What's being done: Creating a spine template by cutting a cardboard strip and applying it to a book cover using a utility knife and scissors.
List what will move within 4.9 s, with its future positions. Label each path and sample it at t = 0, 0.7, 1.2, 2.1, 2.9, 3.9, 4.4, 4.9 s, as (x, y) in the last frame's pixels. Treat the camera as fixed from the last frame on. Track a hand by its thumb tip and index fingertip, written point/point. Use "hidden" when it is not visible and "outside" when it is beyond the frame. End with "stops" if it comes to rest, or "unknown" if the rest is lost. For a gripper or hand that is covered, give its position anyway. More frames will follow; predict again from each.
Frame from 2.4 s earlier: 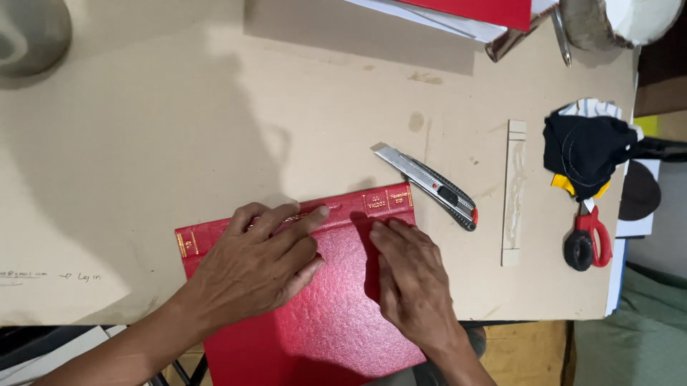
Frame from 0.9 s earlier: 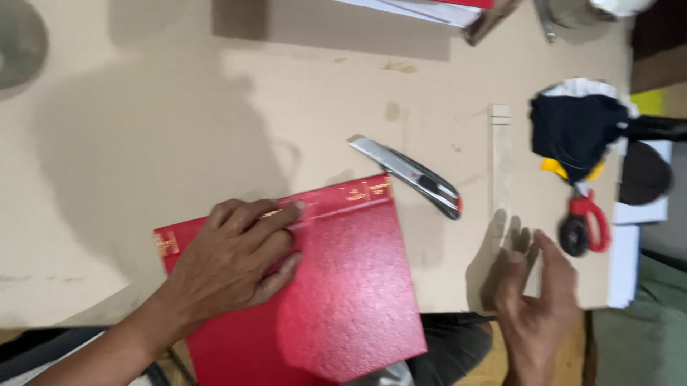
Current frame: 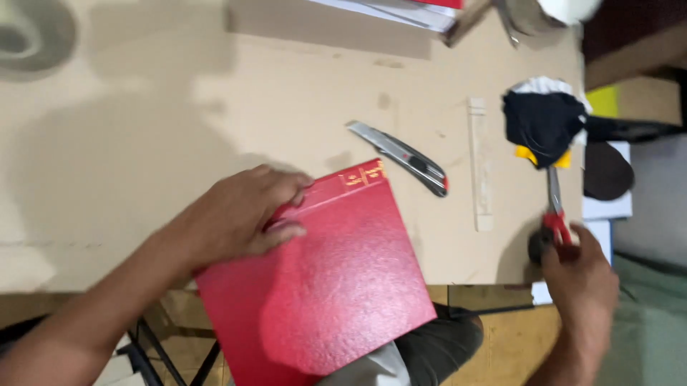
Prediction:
scissors with red and black handles: (555, 217) (488, 277) (402, 280) (364, 265) (359, 266) (400, 262) (402, 263) (390, 268)
left hand: (309, 228)/(299, 209) (291, 220)/(289, 210) (293, 223)/(285, 207) (295, 220)/(285, 216) (294, 218)/(288, 216) (297, 226)/(303, 208) (298, 221)/(293, 210) (302, 213)/(295, 209)
right hand: (549, 249)/(569, 226) (476, 315)/(504, 290) (404, 330)/(424, 303) (365, 311)/(379, 292) (360, 313)/(372, 291) (391, 309)/(407, 295) (394, 310)/(412, 297) (388, 317)/(408, 302)

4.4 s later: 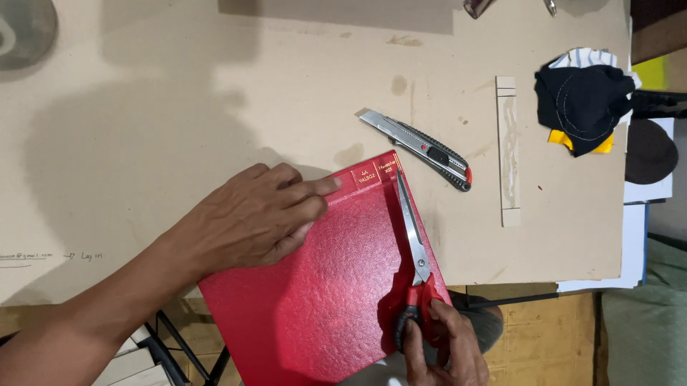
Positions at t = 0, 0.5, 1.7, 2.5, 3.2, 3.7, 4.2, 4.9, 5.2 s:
scissors with red and black handles: (421, 270) (408, 276) (383, 281) (371, 274) (369, 273) (366, 273) (379, 272) (387, 272) (387, 272)
right hand: (413, 318)/(432, 306) (406, 325)/(428, 310) (385, 331)/(407, 311) (375, 323)/(390, 306) (373, 323)/(387, 306) (371, 326)/(383, 306) (380, 321)/(389, 304) (383, 322)/(397, 306) (385, 322)/(401, 308)

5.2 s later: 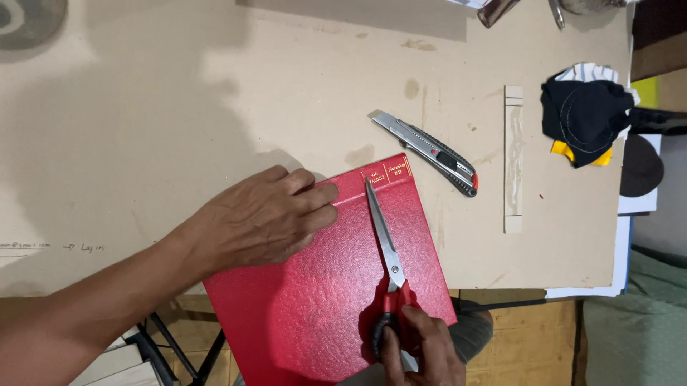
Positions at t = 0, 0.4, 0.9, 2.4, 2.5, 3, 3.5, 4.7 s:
red hardcover book cover with gold lettering: (327, 282) (322, 281) (315, 283) (301, 270) stops
scissors with red and black handles: (395, 274) (489, 255) (538, 215) (530, 206) stops
left hand: (315, 228)/(318, 213) (317, 222)/(319, 215) (322, 278)/(318, 243) (317, 246)/(314, 214) (317, 245)/(314, 213) (317, 245)/(314, 214) (315, 241)/(299, 210) (320, 244)/(314, 217)
right hand: (388, 324)/(405, 310) (466, 307)/(493, 292) (523, 253)/(547, 241) (387, 193)/(362, 162) (382, 189)/(366, 157) (385, 201)/(356, 176) (384, 192)/(389, 163) (349, 184)/(369, 118)

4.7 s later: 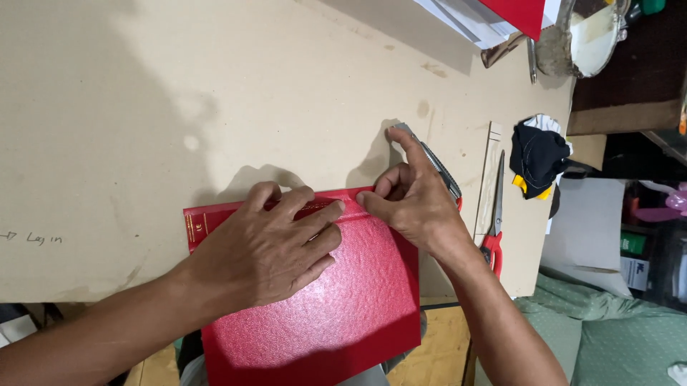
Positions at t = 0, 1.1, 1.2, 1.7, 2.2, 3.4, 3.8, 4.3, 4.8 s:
red hardcover book cover with gold lettering: (306, 283) (311, 284) (311, 285) (323, 296) (316, 301) (317, 293) (318, 292) (311, 285) (279, 264)
black, white and yellow cloth rag: (539, 157) (539, 157) (539, 157) (539, 157) (539, 157) (539, 157) (539, 157) (541, 146) (424, 240)
left hand: (330, 256)/(328, 229) (327, 261)/(334, 235) (329, 258)/(342, 231) (338, 270)/(343, 241) (327, 326)/(332, 270) (337, 259)/(333, 239) (339, 268)/(334, 247) outside/(411, 319) (334, 256)/(341, 233)
right hand: (361, 197)/(385, 134) (398, 195)/(415, 159) (405, 194)/(413, 166) (431, 218)/(423, 199) (409, 240)/(410, 220) (370, 220)/(360, 204) (379, 232)/(380, 206) (535, 153)/(548, 144) (427, 262)/(425, 230)

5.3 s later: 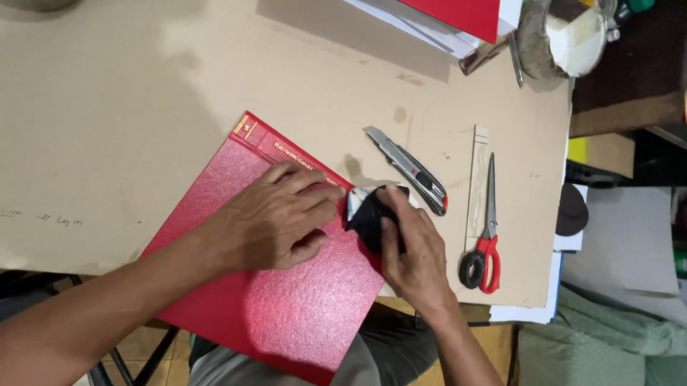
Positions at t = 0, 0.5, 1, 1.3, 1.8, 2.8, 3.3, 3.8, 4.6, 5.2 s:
red hardcover book cover with gold lettering: (270, 249) (270, 247) (270, 247) (267, 245) (269, 245) (276, 247) (274, 250) (241, 198) (224, 180) (226, 178)
black, white and yellow cloth rag: (376, 217) (377, 214) (372, 206) (408, 226) (360, 198) (534, 177) (500, 173) stops
left hand: (324, 235)/(331, 212) (323, 234)/(328, 213) (325, 236)/(328, 214) (325, 237)/(321, 213) (328, 242)/(323, 186) (331, 243)/(315, 205) (335, 247)/(325, 212) (276, 335)/(352, 282) (329, 305)/(323, 243) (325, 298)/(323, 243)
right hand: (384, 223)/(392, 187) (383, 233)/(369, 199) (382, 220)/(364, 189) (413, 228)/(431, 187) (364, 215)/(356, 184) (523, 182)/(594, 156) (513, 119)/(531, 97) (496, 90)/(517, 48) (356, 213)/(349, 200) (342, 198)/(326, 185)

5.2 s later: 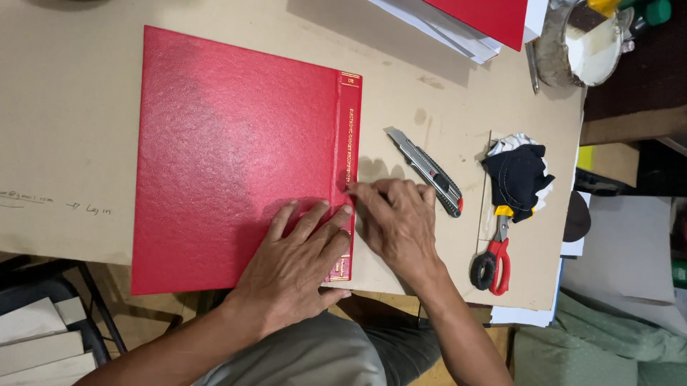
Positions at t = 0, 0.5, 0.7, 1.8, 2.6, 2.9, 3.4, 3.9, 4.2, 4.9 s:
right hand: (363, 195)/(350, 181) (357, 203)/(351, 189) (364, 198)/(352, 186) (362, 207)/(355, 195) (357, 199)/(350, 189) (361, 202)/(352, 190) (370, 204)/(353, 191) (377, 225)/(356, 210) (367, 207)/(355, 197) (369, 217)/(355, 205)

